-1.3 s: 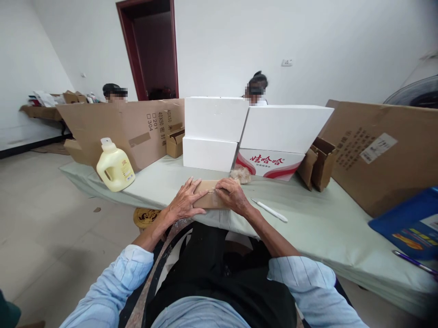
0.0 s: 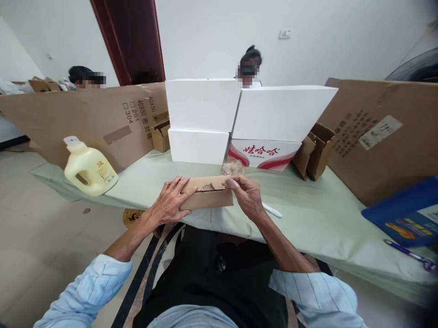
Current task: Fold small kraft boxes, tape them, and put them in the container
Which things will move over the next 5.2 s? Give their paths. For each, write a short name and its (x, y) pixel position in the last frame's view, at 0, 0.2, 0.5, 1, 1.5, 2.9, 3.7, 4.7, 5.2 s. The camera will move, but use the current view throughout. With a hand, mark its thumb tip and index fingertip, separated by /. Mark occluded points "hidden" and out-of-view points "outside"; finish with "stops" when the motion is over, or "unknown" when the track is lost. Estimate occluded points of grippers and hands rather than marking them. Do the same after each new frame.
small kraft cardboard box: (207, 192) (210, 192) (211, 198) (213, 193) (218, 184) (219, 180) (220, 180) (220, 181) (220, 184)
left hand: (187, 210)/(197, 189) (189, 208)/(203, 186) (184, 204)/(206, 186) (206, 197)/(211, 180) (231, 192)/(241, 175) (241, 172)/(241, 167) (242, 171)/(240, 166) (242, 173)/(240, 172) (242, 176)/(242, 173)
right hand: (227, 179)/(226, 185) (238, 174)/(236, 181) (254, 172)/(251, 176) (244, 164)/(242, 166) (245, 163)/(242, 165) (241, 161)/(240, 166) (240, 162)/(240, 166) (230, 165)/(232, 168) (243, 155)/(240, 160)

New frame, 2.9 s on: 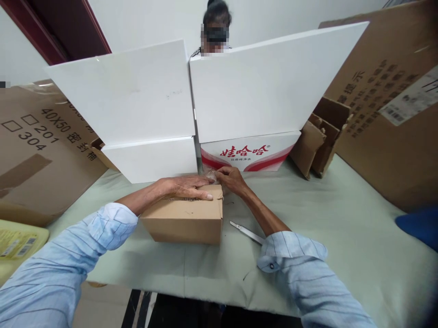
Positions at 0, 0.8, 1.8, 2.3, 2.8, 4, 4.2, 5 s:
small kraft cardboard box: (183, 215) (185, 215) (185, 216) (186, 221) (183, 229) (188, 237) (185, 238) (166, 264)
crumpled ball of used tape: (211, 177) (212, 176) hidden hidden (214, 201) (205, 191) (204, 190) (207, 188)
left hand: (212, 200)/(216, 182) (213, 198)/(214, 181) (213, 201)/(215, 190) (213, 208)/(217, 193) (214, 203)/(200, 201) (179, 270)/(191, 211) (158, 270)/(173, 212) (131, 303)/(132, 265)
right hand: (215, 172)/(216, 178) (216, 170)/(217, 174) (205, 175)/(208, 177) (213, 167)/(213, 172) (205, 238)/(213, 186) unknown

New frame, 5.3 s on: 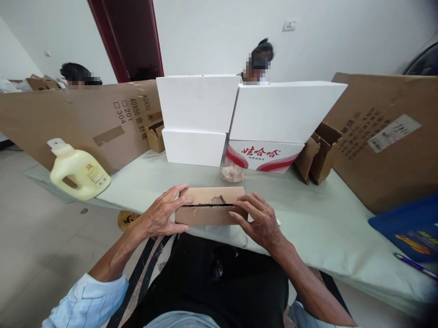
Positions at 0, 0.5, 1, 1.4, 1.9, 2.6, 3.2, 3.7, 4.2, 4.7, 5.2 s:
small kraft cardboard box: (210, 206) (207, 222) (204, 220) (205, 216) (200, 214) (202, 206) (200, 202) (201, 196) (212, 188) (199, 195) (204, 189)
left hand: (185, 225)/(192, 204) (183, 217)/(190, 198) (179, 200)/(190, 202) (175, 224)/(187, 211) (169, 222)/(175, 205) (174, 214)/(164, 191) (177, 199)/(163, 179) (179, 187)/(167, 164) (165, 192)/(165, 194) (164, 192)/(174, 193) (168, 197)/(162, 202)
right hand: (231, 210)/(232, 211) (227, 233)/(231, 238) (226, 244)/(225, 244) (226, 236)/(222, 225) (224, 230)/(237, 231) (232, 217)/(243, 221) (234, 204)/(240, 197) (227, 196)/(229, 189) (232, 188)/(235, 191) (228, 198)/(227, 197) (233, 199)/(233, 191)

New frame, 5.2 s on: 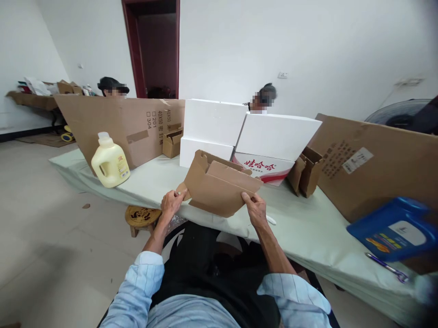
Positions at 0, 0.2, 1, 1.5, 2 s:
small kraft cardboard box: (218, 186) (215, 192) (211, 197) (209, 189) (216, 191)
left hand: (186, 190)/(179, 195) (191, 196)/(181, 180) (195, 180)/(191, 176) (216, 205)/(210, 199) (226, 224)/(224, 229)
right hand: (242, 193)/(240, 190) (237, 195)/(236, 192) (234, 192)/(231, 196) (229, 197)/(227, 200) (238, 193)/(238, 197)

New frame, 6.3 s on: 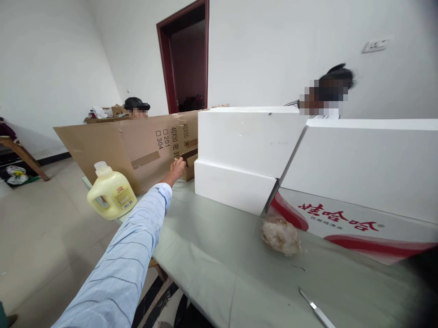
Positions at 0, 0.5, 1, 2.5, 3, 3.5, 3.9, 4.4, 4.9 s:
small kraft cardboard box: (188, 166) (170, 187) (190, 238) (238, 292) (237, 319) (228, 275) (230, 275) (232, 271) (230, 269)
white utility knife: (320, 314) (320, 314) (320, 314) (320, 314) (320, 314) outside (366, 309) (259, 277) (243, 264)
left hand: (188, 168)/(186, 164) (151, 195)/(156, 195) (147, 255)/(151, 258) (186, 301)/(199, 284) (181, 326)/(205, 293) (186, 292)/(198, 246) (187, 288)/(198, 261) (192, 287)/(206, 257) (191, 286)/(206, 252)

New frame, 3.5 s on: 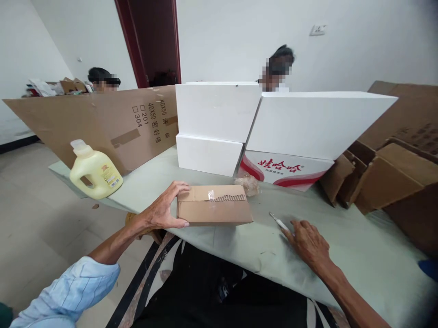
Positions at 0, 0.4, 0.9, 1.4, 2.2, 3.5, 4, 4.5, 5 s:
white utility knife: (283, 226) (291, 210) (231, 196) (221, 193) (219, 194) (221, 203) (267, 195) (277, 219) (288, 246)
left hand: (186, 222)/(191, 192) (186, 220)/(192, 201) (190, 221)/(197, 199) (188, 220)/(197, 197) (190, 221)/(196, 192) (197, 219)/(200, 195) (197, 217)/(201, 195) (201, 208)/(203, 193) (188, 199)/(194, 192)
right hand: (284, 228)/(288, 230) (292, 217)/(288, 218) (239, 196)/(242, 204) (229, 188)/(235, 196) (226, 189)/(238, 196) (226, 197)/(239, 205) (272, 198)/(269, 197) (263, 222)/(264, 214) (227, 209)/(229, 211)

